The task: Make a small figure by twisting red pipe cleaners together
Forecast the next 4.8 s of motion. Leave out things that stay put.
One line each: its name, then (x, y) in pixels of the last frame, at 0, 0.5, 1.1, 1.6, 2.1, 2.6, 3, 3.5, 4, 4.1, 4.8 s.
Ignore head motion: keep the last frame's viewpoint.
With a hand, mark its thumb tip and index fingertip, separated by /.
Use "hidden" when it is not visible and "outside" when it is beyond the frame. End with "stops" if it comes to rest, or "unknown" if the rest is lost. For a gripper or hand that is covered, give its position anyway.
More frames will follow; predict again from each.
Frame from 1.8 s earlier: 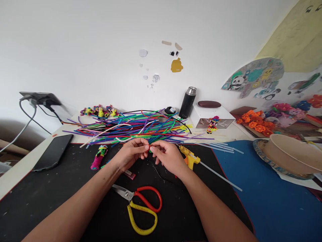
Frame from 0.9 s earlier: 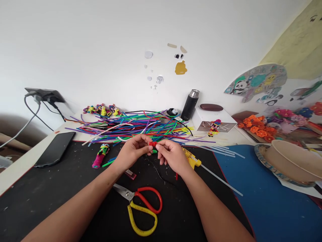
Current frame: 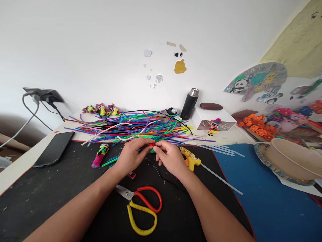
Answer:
red and yellow handled scissors: (139, 204) (139, 204) (139, 204) (139, 204) (139, 204) (139, 204) (139, 204) (139, 204) (137, 201) (137, 201) (135, 211)
red pipe cleaner: (152, 145) (151, 146) (147, 143) (151, 145) (153, 144) (153, 141) (152, 146) (157, 141) (132, 119) (132, 117) (138, 118)
left hand: (152, 147)/(155, 143) (150, 146)/(153, 146) (146, 143)/(149, 143) (149, 146)/(151, 147) (154, 151)/(152, 152) (152, 145)/(151, 147) (156, 154)/(154, 155) (150, 148)/(149, 147) (134, 130)/(135, 132) (134, 129)/(134, 132) (136, 131)/(137, 133)
right hand: (154, 147)/(152, 149) (152, 151)/(151, 152) (150, 147)/(149, 153) (155, 147)/(151, 152) (157, 137)/(158, 143) (159, 142)/(160, 145) (151, 145)/(153, 150) (181, 129)/(181, 138) (135, 220)/(139, 196) (136, 216)/(138, 197) (132, 237)/(135, 208)

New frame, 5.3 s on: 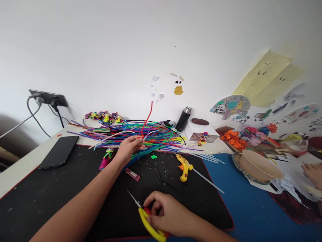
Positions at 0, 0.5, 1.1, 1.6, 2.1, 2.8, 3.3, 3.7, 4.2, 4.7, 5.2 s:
red and yellow handled scissors: (145, 216) (150, 213) (166, 171) (167, 167) (162, 169) (161, 169) (143, 188) (140, 190) stops
red pipe cleaner: (144, 126) (146, 128) (149, 129) (152, 132) (153, 146) (149, 145) (144, 139) (146, 140) (154, 145) (156, 150) (156, 151)
left hand: (144, 138)/(143, 140) (146, 139)/(143, 140) (148, 139)/(143, 140) (150, 142)/(146, 142) (154, 150)/(149, 149) (152, 147)/(148, 147) (148, 140)/(144, 140) (150, 142)/(146, 142) (154, 147)/(150, 146) (157, 152)/(153, 151) (156, 152)/(154, 152)
right hand: (146, 225)/(144, 208) (149, 232)/(143, 218) (164, 165)/(161, 166) (164, 160)/(159, 165) (153, 167)/(154, 167) (152, 165)/(156, 171) (138, 196)/(140, 185) (143, 171)/(141, 171) (157, 143)/(155, 147) (158, 148)/(157, 153) (157, 150)/(156, 154)

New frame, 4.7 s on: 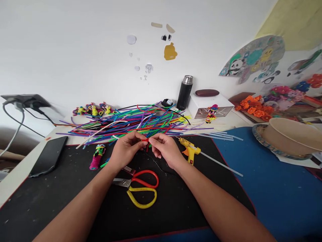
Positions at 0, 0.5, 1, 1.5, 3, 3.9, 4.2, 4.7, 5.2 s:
left hand: (149, 142)/(145, 141) (150, 142)/(148, 142) (146, 140)/(148, 141) (149, 139)/(147, 138) (151, 141)/(148, 140) (150, 141)/(148, 139) (150, 141)/(148, 139) (148, 139)/(145, 137) (145, 136)/(141, 134)

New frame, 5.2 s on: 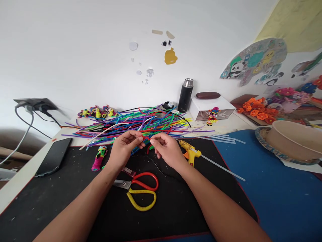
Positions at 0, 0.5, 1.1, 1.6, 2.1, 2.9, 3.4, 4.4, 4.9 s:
red pipe cleaner: (145, 138) (148, 142) (148, 142) (140, 134) (148, 139) stops
left hand: (145, 138)/(142, 136) (149, 141)/(146, 140) (147, 141)/(145, 140) (139, 134)/(135, 132) (147, 139)/(143, 138) (148, 139)/(146, 138) stops
right hand: (151, 140)/(150, 141) (151, 142)/(150, 148) (150, 143)/(151, 150) (159, 136)/(158, 143) (148, 144)/(149, 141) (149, 144)/(149, 146) (151, 143)/(150, 147) (150, 144)/(149, 143) (150, 144)/(148, 142)

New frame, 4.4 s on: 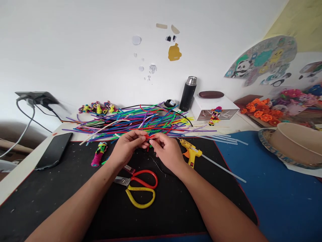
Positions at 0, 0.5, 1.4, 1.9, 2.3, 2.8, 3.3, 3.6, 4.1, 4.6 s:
left hand: (147, 137)/(147, 134) (148, 138)/(147, 135) (148, 139)/(148, 136) (153, 142)/(152, 139) (153, 141)/(150, 139) (150, 139)/(150, 137) (152, 141)/(149, 139) (150, 140)/(149, 138) stops
right hand: (151, 142)/(150, 141) (151, 142)/(149, 139) (150, 141)/(150, 141) (153, 138)/(154, 142) (154, 136)/(156, 141) (153, 141)/(153, 144) (149, 143)/(149, 147) (151, 140)/(150, 146) stops

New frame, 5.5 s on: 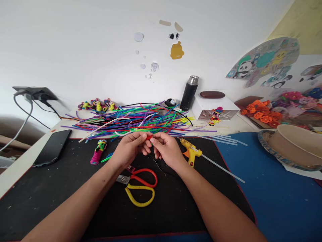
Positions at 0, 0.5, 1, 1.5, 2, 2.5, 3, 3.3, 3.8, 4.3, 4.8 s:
left hand: (150, 135)/(153, 136) (152, 138)/(152, 138) (154, 140)/(153, 137) (153, 142)/(149, 139) (154, 144)/(149, 140) (153, 142)/(149, 136) (153, 144)/(150, 140) (153, 142)/(150, 138) (150, 141)/(149, 138) stops
right hand: (150, 138)/(151, 141) (151, 139)/(151, 143) (152, 136)/(153, 142) (151, 138)/(152, 143) (151, 139)/(152, 144) (150, 139)/(152, 144) (150, 140)/(151, 145) (150, 138)/(152, 144) (152, 137)/(153, 145) (150, 139)/(152, 148) (150, 138)/(150, 149)

